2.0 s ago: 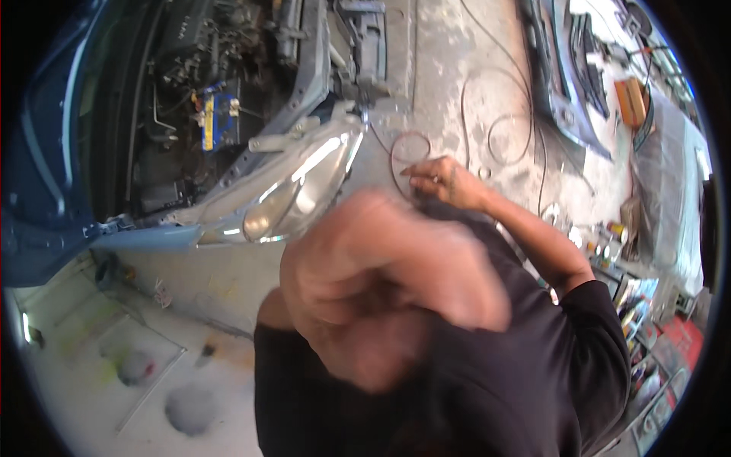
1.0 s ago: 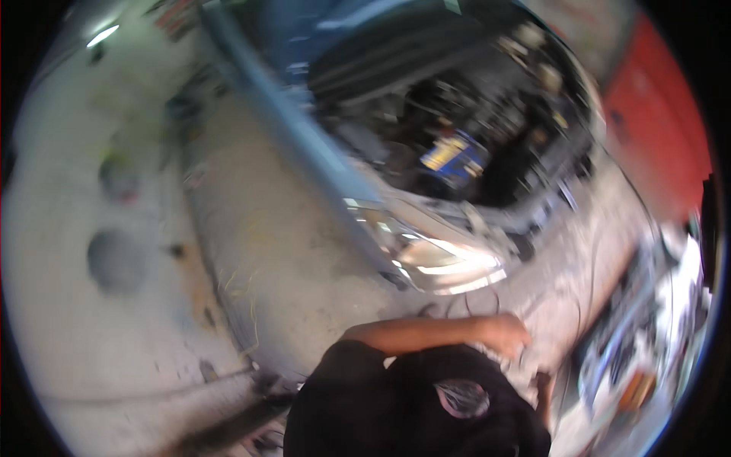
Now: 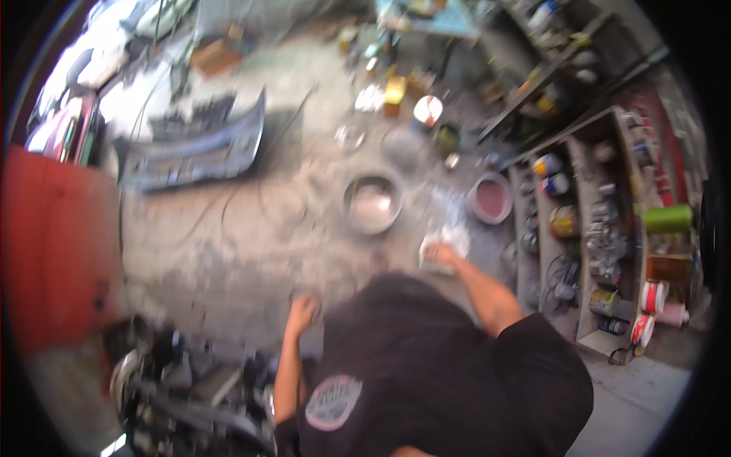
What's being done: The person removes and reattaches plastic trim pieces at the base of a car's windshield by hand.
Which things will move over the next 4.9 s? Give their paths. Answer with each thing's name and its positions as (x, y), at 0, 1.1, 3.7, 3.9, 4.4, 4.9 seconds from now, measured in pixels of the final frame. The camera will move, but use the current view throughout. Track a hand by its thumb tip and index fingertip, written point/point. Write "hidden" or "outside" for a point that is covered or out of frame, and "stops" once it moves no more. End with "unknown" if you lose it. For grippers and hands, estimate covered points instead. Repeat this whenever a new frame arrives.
left hand: (315, 303)/(316, 299) (229, 157)/(231, 157) outside/(331, 2) outside/(325, 2) outside outside
right hand: (424, 258)/(423, 254) (332, 121)/(335, 125) outside outside outside outside

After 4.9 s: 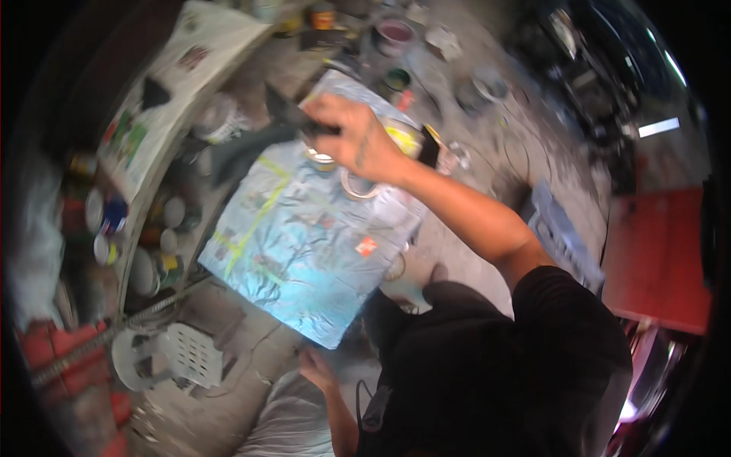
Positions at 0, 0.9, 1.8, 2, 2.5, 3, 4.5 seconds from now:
black plastic cowl trim piece: (249, 145) (536, 196) (503, 80) (496, 68) (462, 33) outside outside
black plastic cowl trim piece: (291, 114) (592, 217) (571, 173) (576, 126) (565, 46) (586, 41) (585, 31)
left hand: (312, 350)/(312, 348) (533, 204)/(527, 199) (505, 82)/(502, 79) (500, 71)/(492, 67) (467, 33)/(459, 33) outside outside
right hand: (319, 142)/(307, 123) (590, 230)/(589, 225) (572, 167)/(569, 165) (577, 122)/(573, 122) (565, 48)/(564, 49) (583, 41)/(587, 42) outside

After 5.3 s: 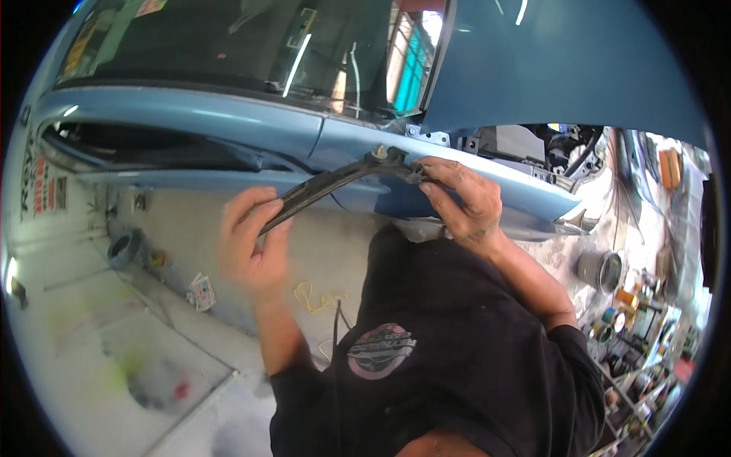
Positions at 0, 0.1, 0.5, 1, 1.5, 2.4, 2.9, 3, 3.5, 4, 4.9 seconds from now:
black plastic cowl trim piece: (340, 178) (332, 164) (328, 88) (360, 90) (353, 92) (365, 106) (370, 108) (370, 108) (366, 110) (369, 106) (378, 116)
left hand: (282, 212)/(272, 199) (261, 194)/(251, 177) (260, 90)/(254, 74) (329, 71)/(322, 61) (327, 69)/(320, 67) (334, 114)/(334, 84) (341, 122)/(338, 89) (342, 121)/(338, 88) (340, 114)/(340, 93) (340, 115)/(344, 94) (339, 120)/(344, 99)
right hand: (428, 187)/(428, 167) (430, 183)/(427, 159) (519, 138)/(510, 133) (465, 96)/(461, 90) (453, 103)/(443, 97) (456, 103)/(454, 104) (464, 103)/(462, 103) (465, 104)/(463, 103) (468, 94)/(460, 88) (461, 97)/(457, 88) (466, 110)/(461, 105)

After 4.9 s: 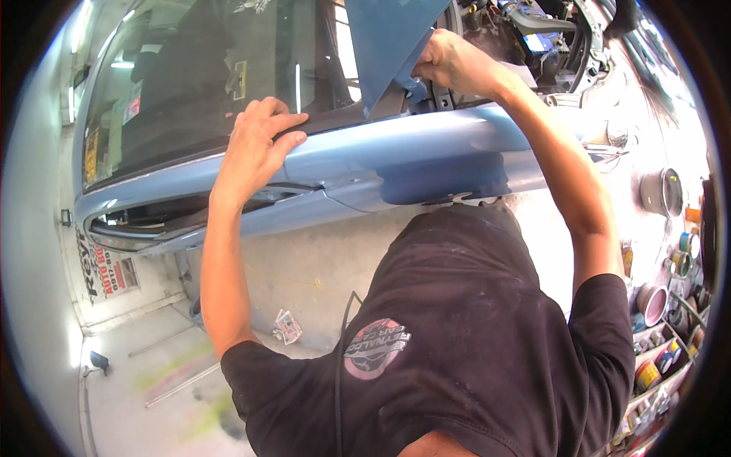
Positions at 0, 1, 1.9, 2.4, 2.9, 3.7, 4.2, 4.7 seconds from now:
black plastic cowl trim piece: (333, 118) (335, 118) (324, 122) (335, 131) (349, 137) (306, 129) (307, 130) (312, 126)
left hand: (301, 137)/(300, 117) (303, 139)/(305, 122) (274, 142)/(288, 132) (274, 153)/(294, 138) (285, 154)/(297, 140) (288, 141)/(291, 125) (285, 140)/(291, 132) (285, 143)/(289, 141)
right hand: (415, 72)/(409, 70) (419, 76)/(418, 75) (429, 78)/(423, 73) (471, 105)/(467, 93) (497, 110)/(496, 102) (345, 136)/(332, 123) (350, 133)/(325, 120) (337, 138)/(330, 126)

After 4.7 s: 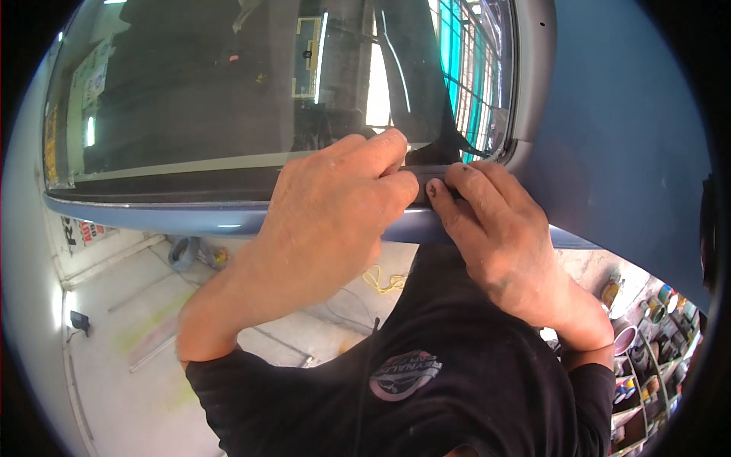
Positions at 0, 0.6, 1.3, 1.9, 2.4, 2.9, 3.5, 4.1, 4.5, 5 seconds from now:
black plastic cowl trim piece: (425, 183) (417, 181) (419, 181) (418, 183) (421, 184) (422, 186) (444, 182) (514, 177) (512, 175) (501, 151)
left hand: (376, 198)/(384, 196) (377, 201)/(388, 169) (374, 213)/(387, 170) (382, 204)/(401, 160) (384, 188)/(412, 151) (380, 189)/(403, 162) (371, 194)/(386, 174) (511, 228)/(514, 187) (517, 211)/(505, 180) (507, 186)/(489, 161)
right hand: (457, 214)/(452, 193) (453, 206)/(439, 165) (459, 208)/(438, 159) (460, 209)/(437, 160) (464, 203)/(448, 180) (457, 193)/(443, 174) (484, 273)/(482, 250) (552, 169)/(545, 131) (552, 170)/(539, 133) (592, 240)/(595, 211)

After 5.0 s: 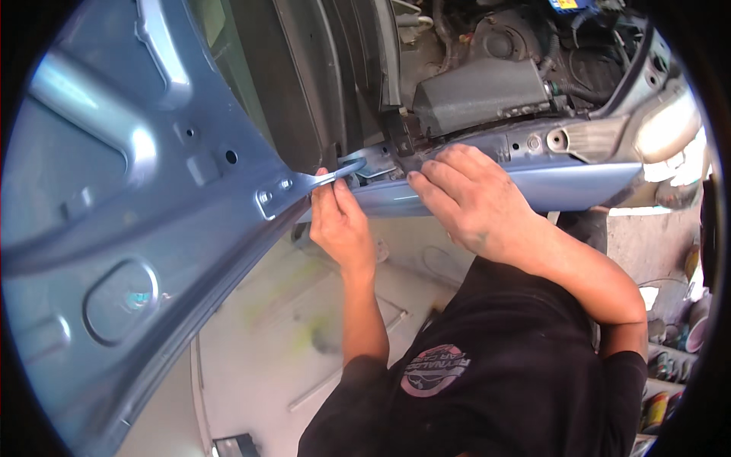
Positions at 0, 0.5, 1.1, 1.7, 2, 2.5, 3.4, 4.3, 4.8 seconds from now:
black plastic cowl trim piece: (331, 160) (334, 171) (334, 165) (347, 164) (308, 190) stops
left hand: (337, 183)/(324, 171) (336, 188)/(323, 176) (336, 180)/(328, 167) (351, 183)/(349, 169) (351, 197)/(339, 173) (363, 195)/(350, 172) (300, 208)/(292, 201) (359, 212)/(350, 203) (380, 175)/(360, 161)
right hand: (437, 207)/(424, 177) (440, 222)/(421, 189) (357, 163)/(348, 151) (369, 140)/(355, 148) (366, 135)/(345, 147) (370, 132)/(361, 139) (357, 134)/(345, 148) (367, 126)/(351, 133) (377, 116)/(373, 115)

